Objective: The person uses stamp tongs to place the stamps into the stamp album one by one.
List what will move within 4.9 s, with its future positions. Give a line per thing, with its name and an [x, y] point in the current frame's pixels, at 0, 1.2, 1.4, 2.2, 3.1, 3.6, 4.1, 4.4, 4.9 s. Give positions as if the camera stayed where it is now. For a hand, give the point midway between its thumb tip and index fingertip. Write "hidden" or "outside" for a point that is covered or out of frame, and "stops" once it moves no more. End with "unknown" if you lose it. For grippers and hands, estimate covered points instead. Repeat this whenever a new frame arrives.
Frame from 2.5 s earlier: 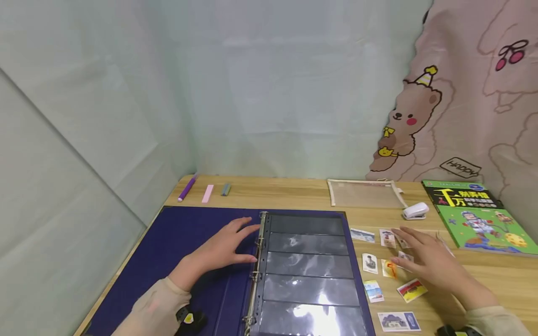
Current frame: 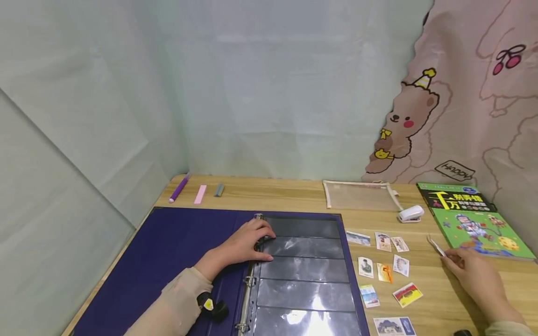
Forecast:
metal stamp tongs: [438, 248] [432, 238] [428, 237] [397, 237] [388, 238] stops
right hand: [438, 259] [430, 243] [423, 237] [393, 238] [384, 240] [381, 238] [382, 237] [385, 237] [388, 235]

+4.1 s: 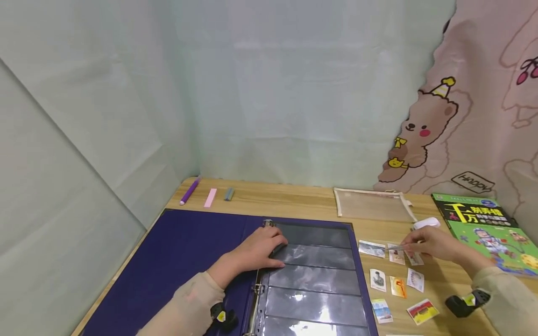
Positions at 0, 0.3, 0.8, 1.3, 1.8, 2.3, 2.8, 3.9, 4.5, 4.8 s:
metal stamp tongs: [398, 246] [399, 248] [402, 246] [388, 238] [370, 230] [345, 226] [328, 229] [319, 243] [320, 245] [323, 241]
wide blue-gray landscape stamp: [372, 249] [374, 249] [376, 245] [362, 237] [342, 231] [322, 228] [306, 234] [299, 251] stops
left hand: [277, 255] [280, 253] [281, 256] [280, 258] [284, 254] [283, 252] [282, 244] stops
right hand: [395, 248] [398, 249] [402, 246] [390, 239] [368, 232] [344, 229] [326, 231] [317, 242] [318, 245] [323, 239]

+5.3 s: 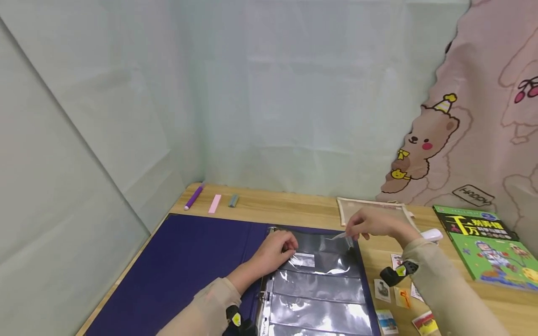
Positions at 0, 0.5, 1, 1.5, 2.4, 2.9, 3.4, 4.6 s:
metal stamp tongs: [340, 236] [361, 231] [390, 238] [414, 255] [422, 263] [422, 266] [423, 266] [391, 237]
pink and orange figure stamp: [398, 262] [398, 262] [398, 262] [398, 262] [398, 262] [398, 262] [402, 262] [369, 236]
right hand: [340, 235] [362, 232] [389, 239] [416, 257] [424, 266] [421, 270] [423, 269] [390, 240]

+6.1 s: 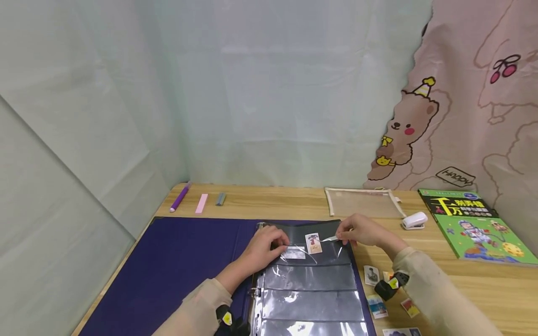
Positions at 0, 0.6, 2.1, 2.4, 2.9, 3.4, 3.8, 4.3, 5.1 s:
metal stamp tongs: [332, 239] [334, 236] [322, 239] [324, 234] [337, 226] [359, 227] [380, 234] [411, 244] [426, 247]
right hand: [330, 239] [333, 234] [320, 235] [323, 231] [337, 226] [361, 229] [382, 235] [411, 243] [425, 249]

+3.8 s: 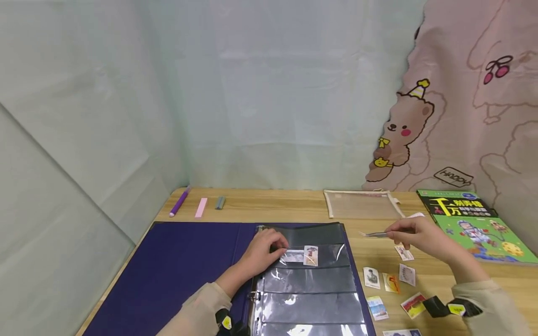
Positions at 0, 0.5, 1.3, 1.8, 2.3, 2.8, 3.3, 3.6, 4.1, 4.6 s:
metal stamp tongs: [378, 234] [409, 245] [425, 247] [423, 249] [421, 250] [424, 244] [406, 232] [388, 226] [361, 224] [349, 233]
small cream illustrated stamp: [404, 252] [404, 252] [404, 252] [404, 252] [401, 254] [401, 247] [383, 235] [365, 231] [339, 229] [329, 237]
right hand: [380, 236] [410, 243] [424, 249] [421, 252] [422, 253] [422, 245] [407, 233] [388, 227] [360, 227] [348, 233]

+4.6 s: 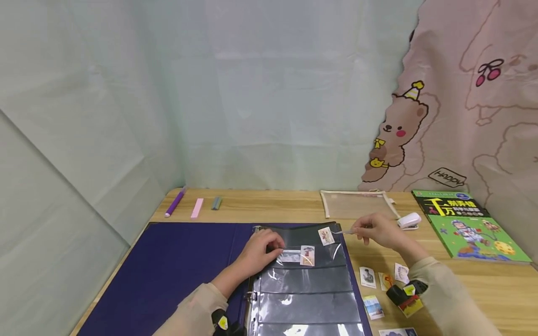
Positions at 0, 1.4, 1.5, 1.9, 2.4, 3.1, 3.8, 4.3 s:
metal stamp tongs: [346, 232] [345, 241] [345, 240] [339, 234] [340, 238] [344, 237] [353, 240] [366, 246]
small cream illustrated stamp: [326, 236] [327, 248] [328, 248] [328, 249] [329, 252] stops
right hand: [345, 233] [345, 240] [345, 239] [339, 232] [340, 234] [344, 231] [354, 240] [366, 247]

